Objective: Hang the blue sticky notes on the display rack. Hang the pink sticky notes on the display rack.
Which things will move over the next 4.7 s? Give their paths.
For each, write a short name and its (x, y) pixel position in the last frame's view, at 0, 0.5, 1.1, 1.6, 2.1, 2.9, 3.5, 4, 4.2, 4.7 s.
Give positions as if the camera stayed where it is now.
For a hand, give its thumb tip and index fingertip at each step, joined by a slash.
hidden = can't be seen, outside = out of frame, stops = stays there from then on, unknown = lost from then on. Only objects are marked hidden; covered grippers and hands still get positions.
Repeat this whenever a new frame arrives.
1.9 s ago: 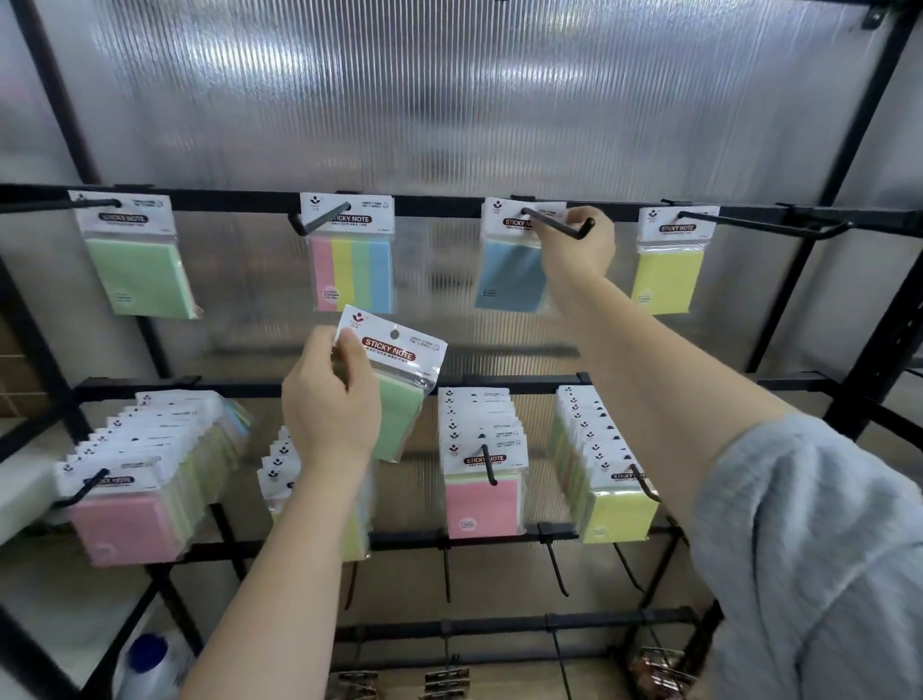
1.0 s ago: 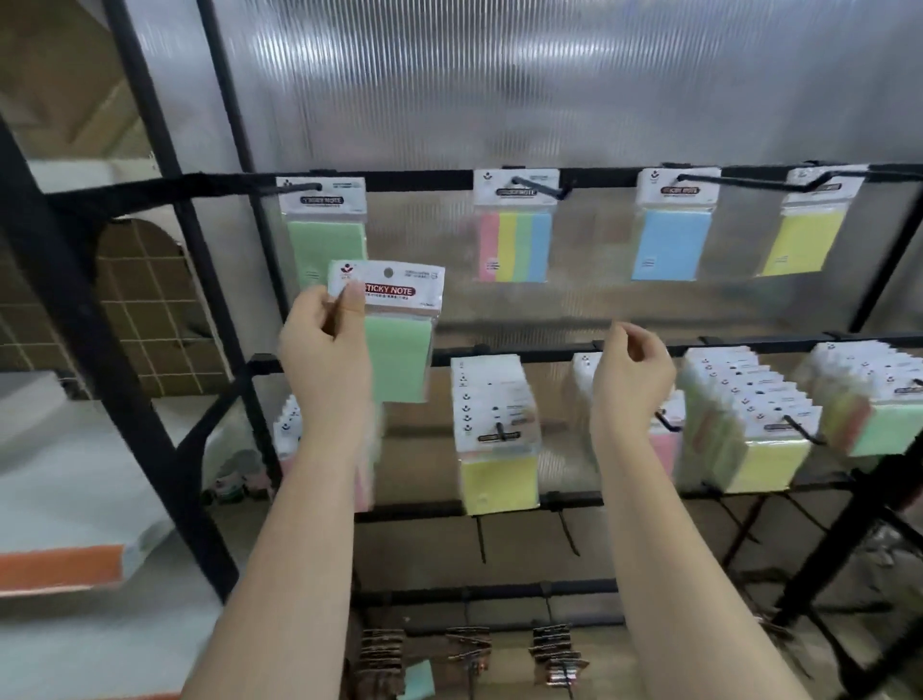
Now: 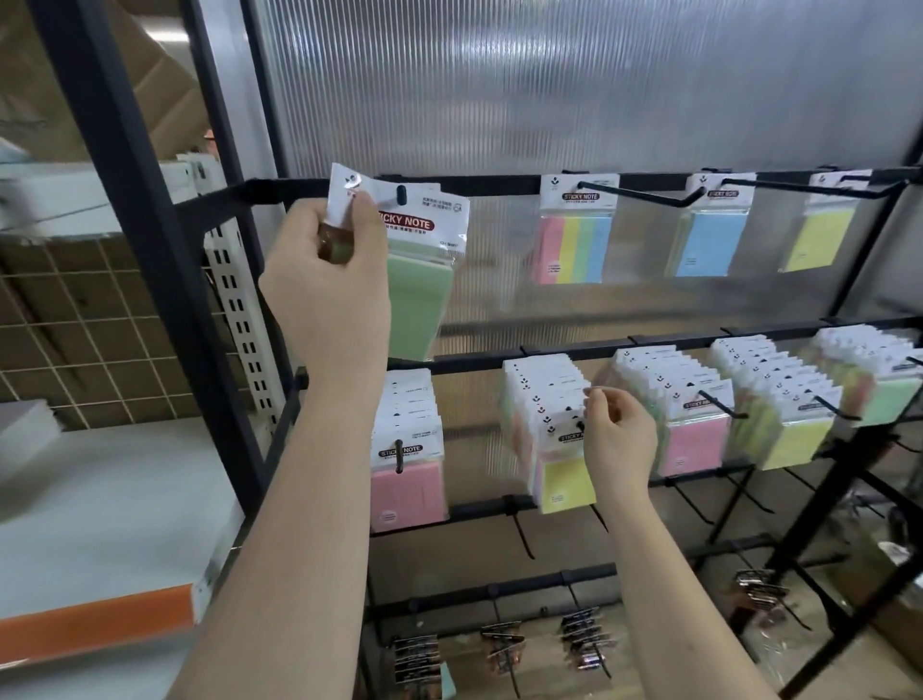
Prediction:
green sticky note pack: (401, 268) (402, 250) (401, 240) stops
yellow sticky note pack: (565, 462) (565, 462) (565, 462) (565, 462) (567, 468) (598, 500) (654, 532) (823, 542) outside outside
pink sticky note pack: (405, 481) (405, 481) (405, 481) (405, 481) (405, 481) (408, 482) (413, 509) (516, 496) (612, 496) (802, 465)
left hand: (355, 189)/(361, 219) (378, 200)/(372, 222) (381, 200)/(355, 208) (384, 311)/(381, 311) (370, 397)/(367, 394) (378, 467)/(366, 462) (362, 471)/(383, 490) (463, 452)/(494, 497) (560, 450)/(590, 499) (771, 405)/(808, 457)
right hand: (601, 392)/(584, 388) (596, 388)/(585, 380) (596, 395)/(584, 382) (623, 413)/(628, 395) (602, 441)/(609, 447) (659, 459)/(645, 512) (732, 484)/(717, 547) outside outside outside

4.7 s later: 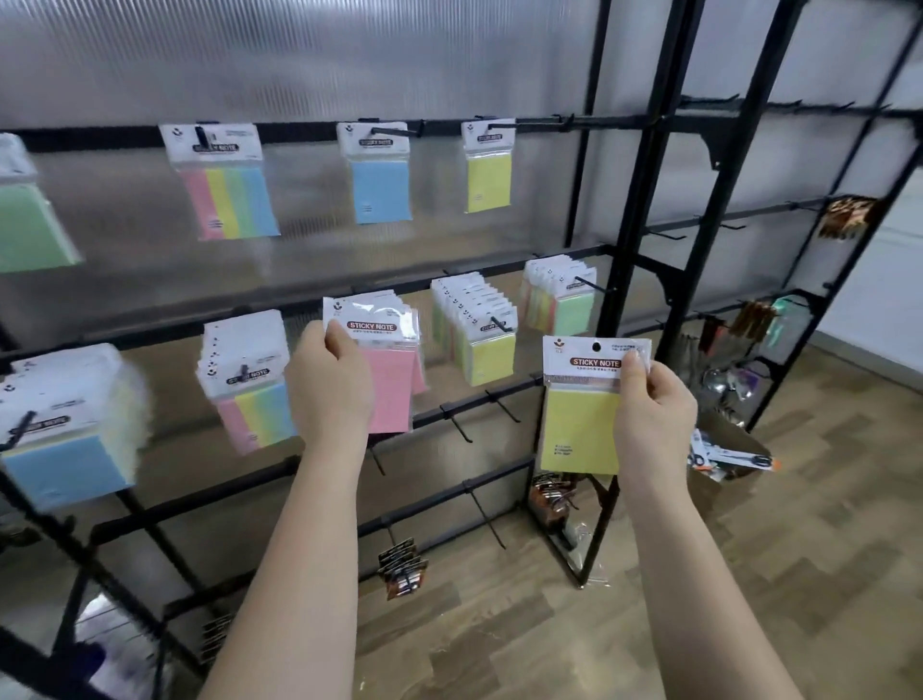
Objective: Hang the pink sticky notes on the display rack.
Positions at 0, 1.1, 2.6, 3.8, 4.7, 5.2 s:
yellow sticky note pack: (587, 407) (574, 162) (494, 165) stops
pink sticky note pack: (378, 369) (454, 243) (468, 238) (657, 167) (660, 155) (619, 160)
left hand: (328, 322)/(343, 360) (414, 212)/(432, 237) (434, 204)/(446, 231) (645, 126)/(635, 163) (643, 123)/(650, 153) (609, 127)/(608, 155)
right hand: (636, 349)/(624, 395) (587, 107)/(578, 147) (525, 134)/(526, 135) (607, 270)/(594, 270) (600, 277)/(588, 276) (593, 281)/(580, 277)

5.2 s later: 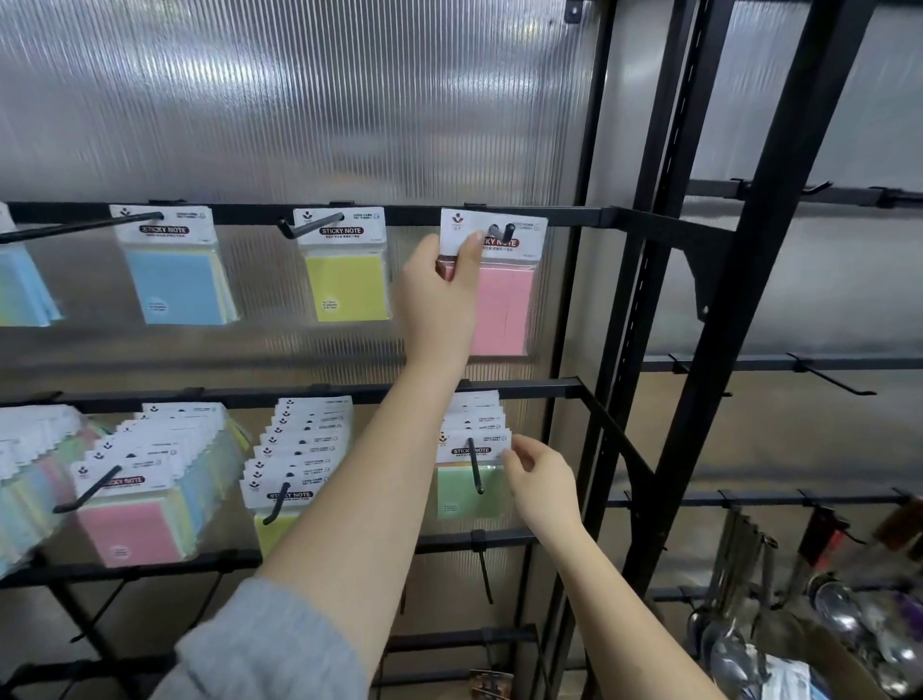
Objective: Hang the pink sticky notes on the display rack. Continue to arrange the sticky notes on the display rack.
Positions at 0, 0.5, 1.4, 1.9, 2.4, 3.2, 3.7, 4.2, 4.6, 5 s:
pink sticky note pack: (493, 284) (481, 258) (475, 260) stops
green sticky note pack: (470, 476) (470, 476) (470, 476) (461, 485) (466, 531) (473, 557) (462, 538) (421, 528) (436, 519) (449, 488)
yellow sticky note pack: (277, 520) (277, 520) (277, 520) (277, 520) (277, 520) (312, 525) (264, 586) (220, 496) (253, 326) (307, 296)
left hand: (476, 231)/(468, 275) (464, 213)/(454, 247) (391, 305)/(401, 330) (305, 396)/(322, 399) (233, 490)/(242, 475) (290, 518)/(273, 526) (207, 528)/(225, 557) (186, 436)/(178, 472) (205, 248)/(178, 282) (257, 225)/(244, 257)
right hand: (507, 447)/(502, 433) (500, 438)/(492, 423) (495, 462)/(509, 442) (486, 462)/(480, 488) (508, 496)/(490, 527) (521, 519)/(495, 554) (509, 489)/(487, 541) (467, 480)/(443, 538) (480, 471)/(458, 535) (488, 439)/(467, 491)

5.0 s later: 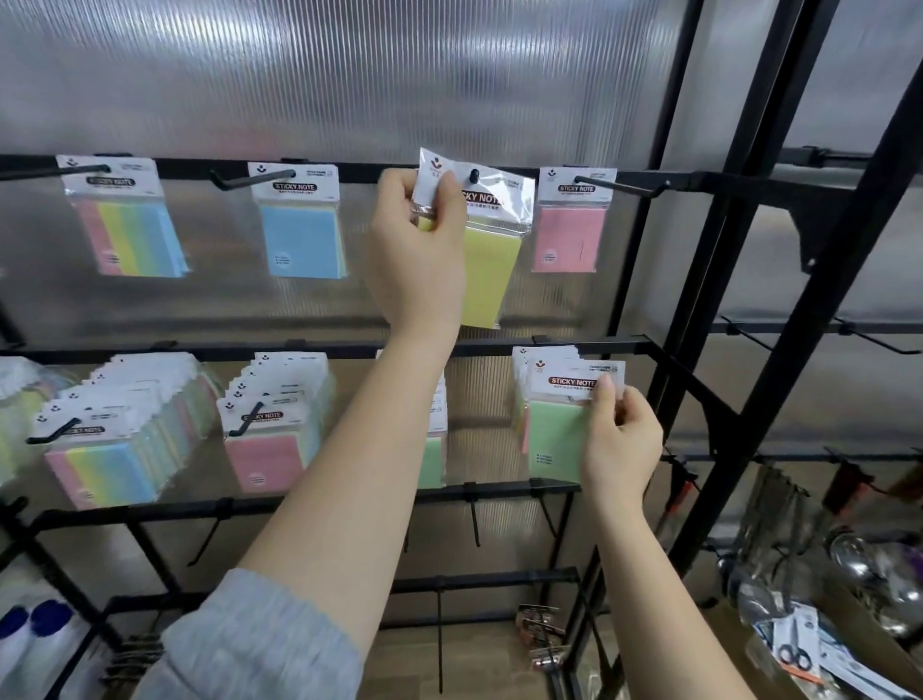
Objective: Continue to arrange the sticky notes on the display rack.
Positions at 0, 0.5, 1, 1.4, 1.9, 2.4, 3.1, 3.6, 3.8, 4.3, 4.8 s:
green sticky note pack: (567, 421) (555, 406) (560, 383) (536, 395) (376, 465) (224, 485) (61, 372) outside outside outside outside
yellow sticky note pack: (477, 242) (461, 230) (460, 225) stops
left hand: (446, 177)/(439, 205) (447, 179)/(430, 197) (447, 181)/(423, 190) (406, 195)/(396, 200) (248, 295)/(250, 313) outside/(16, 389) outside outside outside outside outside
right hand: (611, 376)/(600, 418) (595, 356)/(593, 398) (597, 332)/(594, 372) (572, 341)/(561, 384) (422, 418)/(404, 484) (248, 429)/(232, 490) (48, 318)/(33, 349) outside outside outside outside

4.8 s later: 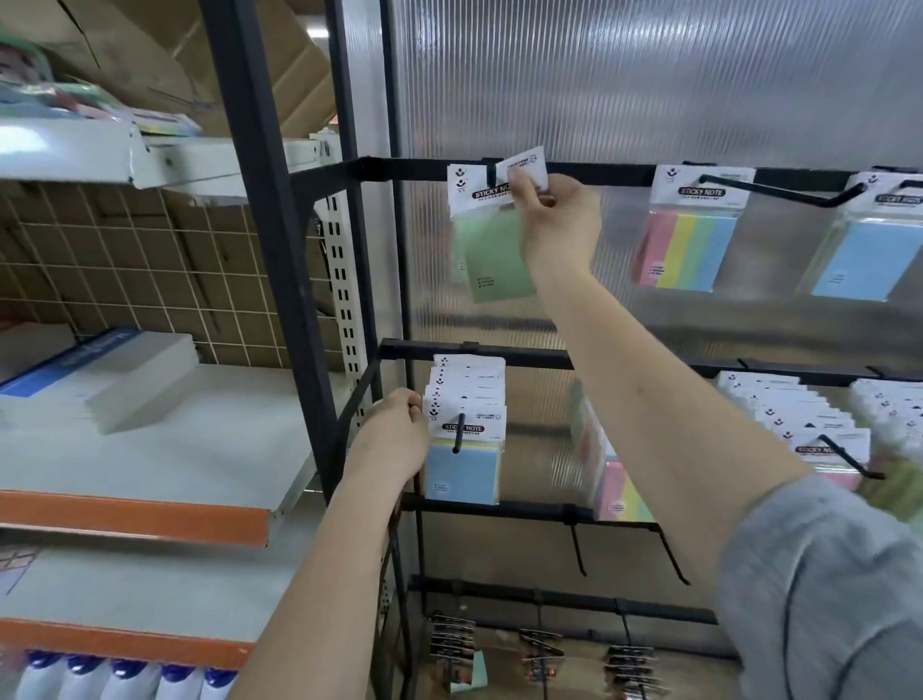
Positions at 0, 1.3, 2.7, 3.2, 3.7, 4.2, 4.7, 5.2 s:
blue sticky note pack: (464, 460) (464, 460) (469, 460) (463, 498) (469, 509) (490, 454) (534, 401) (539, 397)
multicolor striped sticky note pack: (620, 483) (620, 483) (644, 494) (681, 519) (698, 491) (789, 403) (842, 274) (832, 270)
left hand: (412, 400)/(418, 391) (425, 425)/(426, 394) (442, 432)/(436, 446) (426, 443)/(431, 463) (428, 433)/(433, 451) (448, 379)/(452, 401) (491, 334)/(496, 364) (498, 333)/(503, 363)
right hand: (515, 165)/(522, 206) (667, 332)/(652, 343) (676, 476)/(666, 488) (727, 467)/(740, 521) (745, 445)/(774, 532) (871, 350)/(815, 406) (907, 174)/(891, 225) (885, 183)/(922, 249)

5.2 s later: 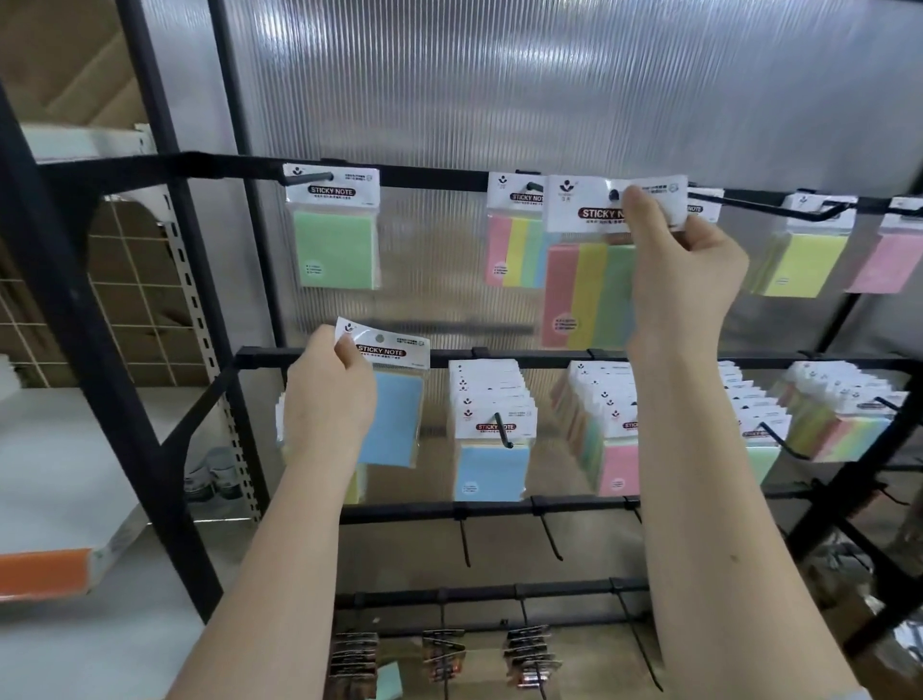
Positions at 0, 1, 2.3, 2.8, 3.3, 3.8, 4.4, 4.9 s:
blue sticky note pack: (384, 395) (380, 369) (538, 425) (807, 400) (878, 282) (825, 280) (719, 243) (693, 241)
multicolor striped sticky note pack: (601, 266) (527, 235) stops
left hand: (335, 334)/(344, 364) (328, 308)/(339, 338) (503, 330)/(489, 378) (745, 318)/(759, 377) (834, 202)/(828, 253) (784, 207)/(782, 254) (705, 189)/(685, 219) (675, 198)/(646, 204)
right hand: (626, 191)/(655, 247) (542, 195)/(563, 204) (737, 375)/(717, 376) (792, 395)/(770, 379) (791, 414)/(773, 397) (786, 409)/(770, 390) (774, 404)/(761, 382) (778, 401)/(767, 381)

